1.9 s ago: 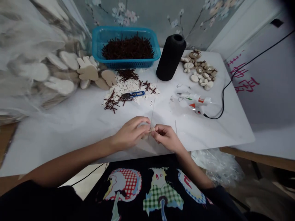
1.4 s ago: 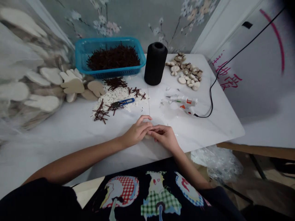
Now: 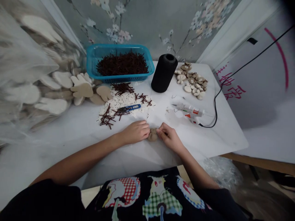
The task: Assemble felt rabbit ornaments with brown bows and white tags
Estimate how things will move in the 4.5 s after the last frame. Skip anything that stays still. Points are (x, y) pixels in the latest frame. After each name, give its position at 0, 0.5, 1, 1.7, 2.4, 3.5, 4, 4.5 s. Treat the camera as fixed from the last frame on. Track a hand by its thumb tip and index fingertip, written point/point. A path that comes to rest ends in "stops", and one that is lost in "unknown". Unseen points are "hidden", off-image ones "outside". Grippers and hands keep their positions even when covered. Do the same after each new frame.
tan felt rabbit ornament: (153, 134) (148, 129) (142, 114) (135, 105) (101, 93) (129, 111) (131, 115) (132, 119)
left hand: (150, 132)/(145, 137) (148, 121)/(143, 130) (139, 94)/(131, 107) (137, 107)/(133, 111) (105, 95)/(104, 97) (130, 111)/(129, 115) (140, 117)/(134, 119) (138, 119)/(133, 122)
right hand: (158, 130)/(161, 134) (151, 129)/(151, 132) (145, 114)/(143, 117) (140, 98)/(138, 104) (134, 104)/(140, 114) (142, 111)/(148, 118) (144, 113)/(144, 121) (141, 112)/(140, 118)

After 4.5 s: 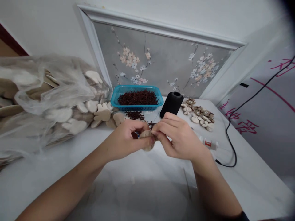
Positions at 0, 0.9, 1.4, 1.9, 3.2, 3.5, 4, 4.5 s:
tan felt rabbit ornament: (147, 139) (148, 141) (151, 135) (150, 149) (153, 136) (148, 129) (123, 170) (127, 170)
blue thread snips: (134, 135) (134, 135) (134, 135) (134, 135) (134, 135) (134, 135) (134, 135) (139, 144)
left hand: (154, 141)/(148, 144) (147, 146)/(143, 150) (157, 143)/(157, 134) (154, 144)/(153, 151) (143, 140)/(142, 145) (142, 132)/(142, 139) (115, 169)/(123, 170) (127, 165)/(128, 170)
right hand: (157, 133)/(155, 139) (158, 129)/(159, 135) (157, 142)/(158, 134) (156, 149)/(156, 143) (159, 150)/(149, 138) (152, 139)/(147, 125) (141, 137)/(141, 130) (147, 144)/(142, 137)

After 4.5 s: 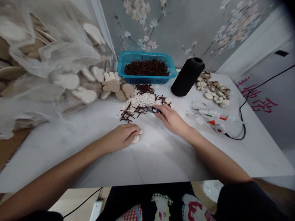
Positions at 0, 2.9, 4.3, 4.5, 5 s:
tan felt rabbit ornament: (137, 136) (140, 130) (164, 121) (164, 121) (167, 124)
white hot glue gun: (216, 118) (216, 118) (201, 127) (197, 128) (196, 128)
left hand: (138, 132)/(139, 136) (202, 94)/(200, 94) (162, 122)/(162, 119) (166, 123)/(162, 124) (168, 126)/(164, 128)
right hand: (157, 114)/(152, 107) (147, 110)/(147, 104) (189, 133)/(195, 142) stops

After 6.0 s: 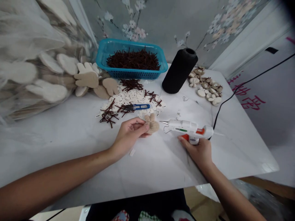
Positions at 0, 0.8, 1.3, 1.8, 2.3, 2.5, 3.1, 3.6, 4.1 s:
tan felt rabbit ornament: (152, 125) (152, 126) (152, 126) (151, 124) (146, 119) (148, 121) (138, 109) (135, 108) (142, 115)
white hot glue gun: (190, 130) (189, 134) (189, 133) (189, 133) (197, 130) (207, 120) (202, 115) stops
left hand: (152, 126)/(148, 127) (153, 127)/(149, 129) (153, 127)/(148, 129) (152, 125)/(147, 127) (146, 121)/(141, 123) (146, 122)/(142, 124) (135, 110)/(133, 114) (132, 108)/(130, 112) (142, 115)/(138, 117)
right hand: (181, 137)/(194, 149) (183, 140)/(189, 149) (184, 140)/(192, 151) (183, 141)/(191, 151) (187, 135)/(193, 142) (196, 124)/(202, 132) (172, 139)/(175, 136) (158, 122)/(154, 122) (160, 121)/(158, 123)

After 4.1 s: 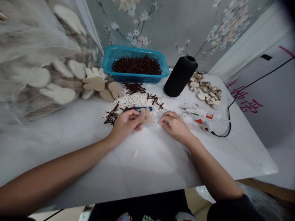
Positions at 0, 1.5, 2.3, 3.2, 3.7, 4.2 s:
tan felt rabbit ornament: (146, 117) (150, 120) (157, 150) (148, 126) (144, 116) (144, 116)
small white tag: hidden (153, 124) (159, 159) (152, 132) (147, 118) (147, 118)
brown ribbon bow: hidden hidden hidden hidden (147, 131) (151, 125)
left hand: (146, 117)/(142, 119) (149, 121)/(146, 123) (151, 156)/(149, 155) (144, 131)/(141, 131) (142, 117)/(138, 120) (143, 117)/(139, 120)
right hand: (162, 123)/(161, 125) (153, 123)/(156, 108) (125, 123)/(121, 121) (152, 131)/(150, 131) (152, 133)/(150, 132) (156, 126)/(156, 127)

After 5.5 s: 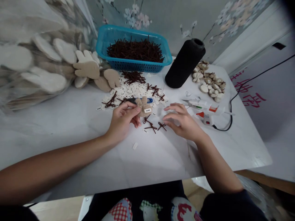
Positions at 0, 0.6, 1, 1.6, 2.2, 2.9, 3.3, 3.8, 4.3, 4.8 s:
tan felt rabbit ornament: (144, 107) (151, 124) (151, 126) (152, 127) (153, 126) (161, 117) (160, 118) (154, 114) (157, 117) (155, 120)
small white tag: (147, 110) (153, 130) (153, 132) (154, 132) (156, 133) hidden hidden hidden hidden (154, 126)
brown ribbon bow: (162, 126) (166, 118) (154, 123) (152, 124) (154, 125) hidden hidden hidden hidden (159, 119)
left hand: (142, 108)/(138, 111) (151, 125)/(149, 125) (151, 126)/(152, 127) (151, 126)/(151, 126) (152, 125)/(151, 126) (137, 115)/(134, 118) (144, 123)/(137, 129) (142, 125)/(133, 128) (143, 128)/(136, 131) (152, 123)/(149, 115)
right hand: (165, 121)/(165, 124) (168, 115)/(166, 116) (158, 122)/(155, 123) (156, 124)/(154, 125) (155, 124)/(156, 108) (160, 125)/(159, 118) (165, 112)/(164, 120) (154, 118)/(155, 124) (165, 124)/(157, 115) (162, 120)/(158, 114)

